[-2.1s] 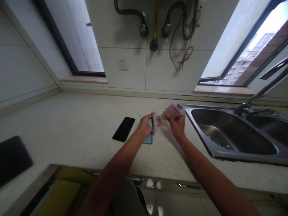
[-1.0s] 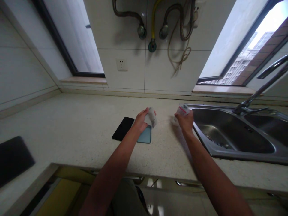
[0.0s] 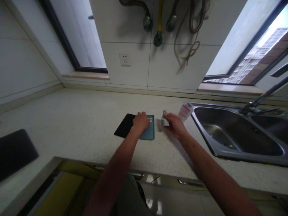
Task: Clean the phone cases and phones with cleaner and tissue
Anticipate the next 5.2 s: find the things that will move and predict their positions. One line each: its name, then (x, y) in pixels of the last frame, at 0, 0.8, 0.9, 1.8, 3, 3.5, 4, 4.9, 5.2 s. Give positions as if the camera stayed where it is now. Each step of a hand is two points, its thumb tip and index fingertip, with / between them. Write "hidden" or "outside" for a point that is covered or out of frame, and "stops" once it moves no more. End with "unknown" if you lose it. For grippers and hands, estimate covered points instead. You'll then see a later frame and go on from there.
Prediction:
white tissue: (164, 119) (161, 120) (161, 120) (162, 111) (150, 131) (152, 129) (159, 118) (151, 136) (155, 134)
light blue cartoon phone case: (148, 128) (151, 124) (151, 124) (160, 135) (149, 122) (150, 124) (158, 132) (151, 122) (150, 123)
right hand: (164, 114)/(166, 117) (164, 115)/(163, 114) (163, 115)/(162, 114) (159, 118)/(155, 118) (151, 136)/(149, 132) (155, 134)/(154, 135) (162, 117)/(159, 117) (151, 135)/(149, 135) (157, 134)/(155, 136)

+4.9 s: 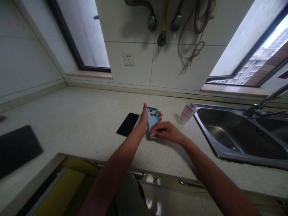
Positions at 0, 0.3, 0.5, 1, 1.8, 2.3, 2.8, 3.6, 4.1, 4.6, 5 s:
white tissue: (153, 135) (157, 133) (157, 130) (160, 118) (160, 117) (161, 114) (157, 116) (159, 117) (161, 117) (163, 118) (168, 119)
light blue cartoon phone case: (153, 122) (152, 122) (153, 123) (158, 130) (158, 127) (160, 130) (159, 128) (157, 127) (157, 128) (153, 125) (158, 126)
left hand: (144, 105)/(158, 110) (143, 104)/(157, 109) (145, 105)/(158, 111) (156, 107)/(161, 117) (155, 103)/(165, 110) (158, 106)/(164, 117) (155, 104)/(164, 112) (154, 103)/(164, 110) (156, 104)/(165, 112) (155, 105)/(159, 112) (162, 112)/(160, 113)
right hand: (153, 134)/(151, 134) (159, 134)/(157, 135) (160, 129)/(159, 131) (163, 120)/(160, 119) (163, 121)/(160, 120) (164, 117)/(160, 115) (159, 122)/(155, 121) (162, 122)/(159, 121) (163, 119)/(160, 119) (169, 113)/(167, 114) (170, 113)/(169, 114)

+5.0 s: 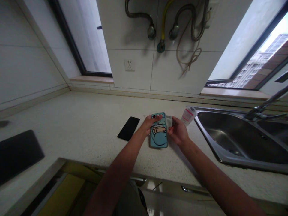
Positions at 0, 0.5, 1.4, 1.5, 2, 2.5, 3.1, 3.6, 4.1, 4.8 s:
white tissue: (169, 122) (172, 120) (162, 117) (162, 116) (157, 120) (162, 117) (158, 123) (155, 132) (153, 143) (161, 125)
light blue cartoon phone case: (159, 130) (159, 128) (160, 134) (160, 134) (159, 133) (160, 131) (163, 139) (157, 129) (156, 128) (157, 130)
left hand: (162, 116)/(161, 117) (155, 113)/(160, 112) (156, 111)/(164, 116) (154, 110)/(166, 114) (151, 108)/(165, 112) (152, 109)/(165, 111) (156, 111)/(169, 118) (151, 108)/(163, 112) (148, 106)/(159, 110) (150, 108)/(161, 111)
right hand: (171, 116)/(170, 118) (163, 120)/(167, 120) (161, 124)/(158, 125) (161, 124)/(157, 126) (156, 130)/(154, 132) (167, 122)/(161, 118) (159, 126)/(155, 125) (160, 138)/(158, 140) (161, 148)/(162, 152) (164, 124)/(163, 125)

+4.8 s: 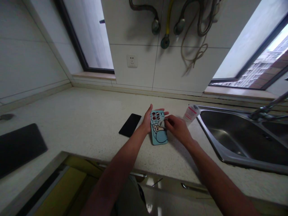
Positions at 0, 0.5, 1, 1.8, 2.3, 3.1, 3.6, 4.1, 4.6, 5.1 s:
white tissue: (162, 122) (167, 114) (166, 116) (159, 118) (162, 123) (164, 123) (162, 126) (158, 129) (159, 131) (170, 119)
light blue cartoon phone case: (158, 127) (163, 130) (168, 135) (164, 131) (156, 122) (154, 121) (150, 118) (149, 118) (151, 119) (155, 127)
left hand: (152, 105)/(163, 109) (157, 108)/(168, 111) (157, 109)/(169, 117) (153, 107)/(166, 110) (144, 106)/(154, 107) (141, 106)/(150, 105) (135, 108)/(143, 107) (134, 110)/(141, 111) (141, 106)/(146, 110) unknown
right hand: (166, 121)/(164, 122) (169, 115)/(167, 114) (168, 117)/(165, 117) (161, 128)/(157, 129) (164, 125)/(163, 127) (164, 123)/(165, 125) (162, 125)/(165, 129) (159, 125)/(161, 128) (158, 125)/(162, 128) (171, 114)/(173, 119)

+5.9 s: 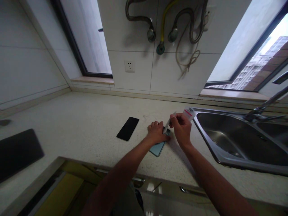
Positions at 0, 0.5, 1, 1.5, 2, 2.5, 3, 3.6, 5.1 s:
white tissue: (168, 124) (168, 122) (167, 122) (166, 123) (166, 122) (169, 122) (159, 121) (150, 143) (147, 141)
black smartphone: (128, 128) (128, 128) (131, 128) (132, 130) (141, 122) (151, 125) (159, 133) (152, 124) (148, 123)
left hand: (172, 139)/(165, 127) (149, 122)/(143, 119) (137, 128)/(131, 121) (139, 127)/(133, 120) (141, 112)/(146, 118) (146, 113)/(157, 118) (150, 116)/(165, 121) (141, 114)/(157, 116) (137, 113)/(150, 113)
right hand: (171, 115)/(173, 120) (174, 114)/(175, 119) (172, 115)/(173, 119) (169, 116)/(170, 120) (168, 117)/(169, 121) (174, 114)/(173, 118) (159, 123)/(158, 124) (153, 138)/(153, 140) (152, 138)/(146, 139)

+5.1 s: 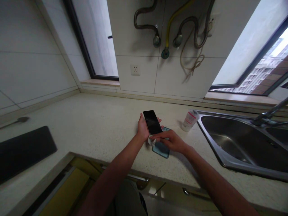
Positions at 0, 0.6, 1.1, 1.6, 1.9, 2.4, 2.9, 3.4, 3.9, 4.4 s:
white tissue: (151, 140) (171, 115) (157, 124) (150, 146) (172, 120) (163, 120) (153, 141) (159, 123) (156, 130) (168, 117)
black smartphone: (153, 123) (162, 131) (159, 127) (157, 126) (160, 129) (162, 131) (155, 124) (159, 126) (158, 126) (163, 133)
left hand: (141, 114)/(154, 114) (151, 116)/(168, 121) (149, 115)/(165, 121) (149, 114)/(163, 118) (152, 116)/(167, 121) (154, 117)/(169, 122) (148, 115)/(159, 116) (150, 116)/(163, 117) (150, 116)/(163, 118) (157, 119)/(171, 125)
right hand: (156, 138)/(151, 139) (174, 120)/(170, 115) (156, 135)/(148, 129) (155, 145)/(152, 145) (173, 119)/(172, 118) (167, 123)/(163, 122) (158, 141)/(155, 143) (164, 128)/(160, 127) (160, 133)/(157, 133) (171, 120)/(168, 118)

